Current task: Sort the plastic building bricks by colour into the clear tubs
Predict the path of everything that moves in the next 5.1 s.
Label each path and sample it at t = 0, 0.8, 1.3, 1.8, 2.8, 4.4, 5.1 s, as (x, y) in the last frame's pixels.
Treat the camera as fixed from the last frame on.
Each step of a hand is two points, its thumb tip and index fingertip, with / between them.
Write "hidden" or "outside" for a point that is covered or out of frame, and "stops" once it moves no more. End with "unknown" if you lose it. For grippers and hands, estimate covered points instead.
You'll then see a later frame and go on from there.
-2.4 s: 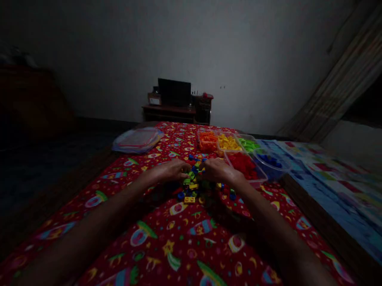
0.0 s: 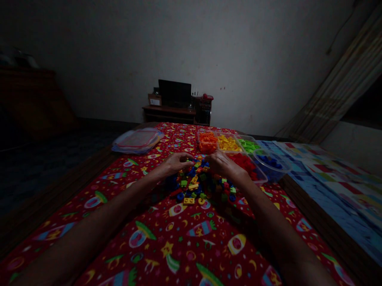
green building brick: hidden (199, 164) (234, 141) hidden hidden hidden hidden
left hand: (196, 165)/(195, 162) (198, 167)/(198, 158) (191, 153)/(191, 152) (184, 151)/(185, 153) (186, 155)/(188, 156) (186, 182)/(190, 177) (191, 167)/(196, 165)
right hand: (213, 163)/(208, 165) (197, 170)/(194, 166) (231, 145)/(229, 143) unknown

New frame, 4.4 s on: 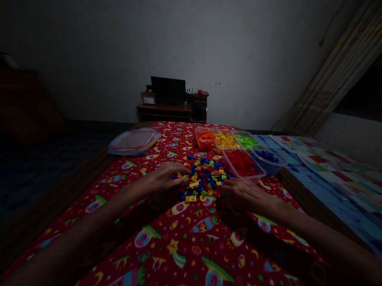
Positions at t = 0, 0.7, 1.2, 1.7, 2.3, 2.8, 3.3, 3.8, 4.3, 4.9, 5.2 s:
green building brick: (184, 178) hidden hidden hidden hidden (185, 167) (185, 166) (195, 165) (206, 156) hidden hidden
left hand: (186, 181)/(191, 176) (191, 165)/(195, 163) (183, 175)/(185, 172) (181, 175)/(184, 175) (183, 177)/(186, 176) (189, 171)/(189, 171) (186, 154)/(193, 160) (190, 148)/(195, 156) (192, 152)/(193, 151) (177, 150)/(178, 152) (178, 151)/(178, 153)
right hand: (226, 196)/(223, 196) (199, 165)/(199, 161) (200, 164)/(198, 164) (199, 168)/(199, 169) (202, 170)/(202, 173) (197, 172)/(191, 162) (196, 163)/(194, 163) (192, 169)/(191, 162) (203, 160)/(205, 161) (247, 135)/(249, 137) (242, 127)/(240, 128)

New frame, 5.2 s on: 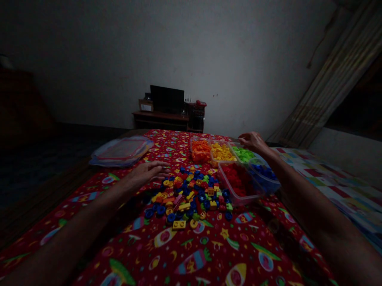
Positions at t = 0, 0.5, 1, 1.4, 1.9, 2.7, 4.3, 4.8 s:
left hand: (169, 166)/(169, 167) (135, 210)/(138, 193) (181, 186)/(183, 175) (190, 180)/(195, 180) (192, 179)/(197, 175) (197, 177)/(196, 169) (202, 183)/(207, 181) (195, 218)/(201, 202)
right hand: (240, 140)/(237, 140) (205, 170)/(203, 174) (205, 170)/(199, 172) (206, 182)/(199, 179) (206, 186)/(203, 184) (200, 181)/(196, 174) (235, 148)/(231, 147) (214, 190)/(208, 194)

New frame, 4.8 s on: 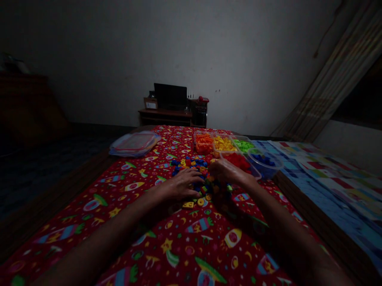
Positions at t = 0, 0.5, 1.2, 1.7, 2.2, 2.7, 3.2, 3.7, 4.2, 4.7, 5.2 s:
yellow building brick: hidden hidden (183, 164) (192, 169) (215, 146) hidden hidden hidden hidden hidden hidden
left hand: (199, 197)/(204, 185) (183, 173)/(189, 171) (181, 176)/(184, 175) (192, 170)/(190, 166) (185, 160)/(187, 157) (176, 162)/(181, 161) (179, 173)/(182, 170) (180, 175)/(185, 173) (187, 180)/(188, 180) (186, 179)/(186, 178) (193, 169)/(193, 166)
right hand: (215, 174)/(210, 178) (208, 173)/(207, 173) (195, 177)/(194, 177) (191, 172)/(188, 166) (212, 151)/(212, 148) (213, 138)/(212, 138) (202, 172)/(201, 171) (197, 186)/(196, 182) (200, 174)/(198, 176) (195, 178)/(191, 174) (188, 180)/(182, 169)

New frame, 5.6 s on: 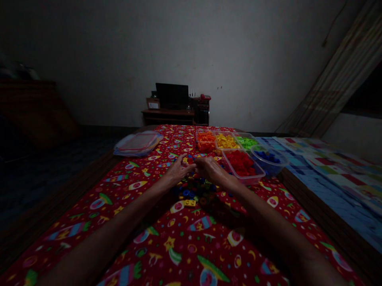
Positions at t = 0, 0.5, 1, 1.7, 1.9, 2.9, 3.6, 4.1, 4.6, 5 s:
left hand: (193, 164)/(189, 156) (186, 182)/(187, 183) (184, 174)/(183, 175) (193, 171)/(193, 158) (191, 164)/(193, 158) (195, 151)/(192, 150) (200, 154)/(198, 154) (209, 156)/(207, 163) (185, 154)/(186, 156) (185, 165)/(187, 164)
right hand: (198, 169)/(197, 171) (241, 146)/(243, 146) (212, 167)/(213, 169) (199, 172)/(195, 171) (212, 160)/(210, 163) (209, 161)/(205, 159) (199, 159)/(198, 153) (207, 158)/(205, 158) (240, 153)/(238, 146) (204, 167)/(197, 165)

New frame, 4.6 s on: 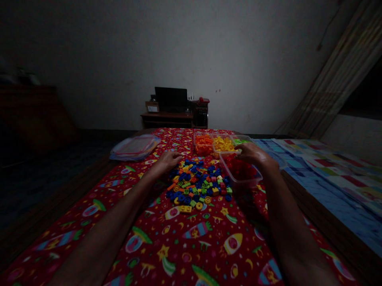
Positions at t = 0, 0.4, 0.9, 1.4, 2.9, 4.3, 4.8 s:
left hand: (182, 158)/(183, 159) (182, 169)/(184, 168) (184, 173)/(186, 170) (184, 171)/(186, 169) (193, 155)/(196, 157) (214, 188)/(217, 181) (201, 173)/(199, 172)
right hand: (237, 156)/(235, 149) (201, 171)/(194, 169) (201, 174)/(204, 176) (207, 178)/(207, 180) (200, 165)/(198, 165) (229, 147)/(227, 149) (217, 164)/(212, 167)

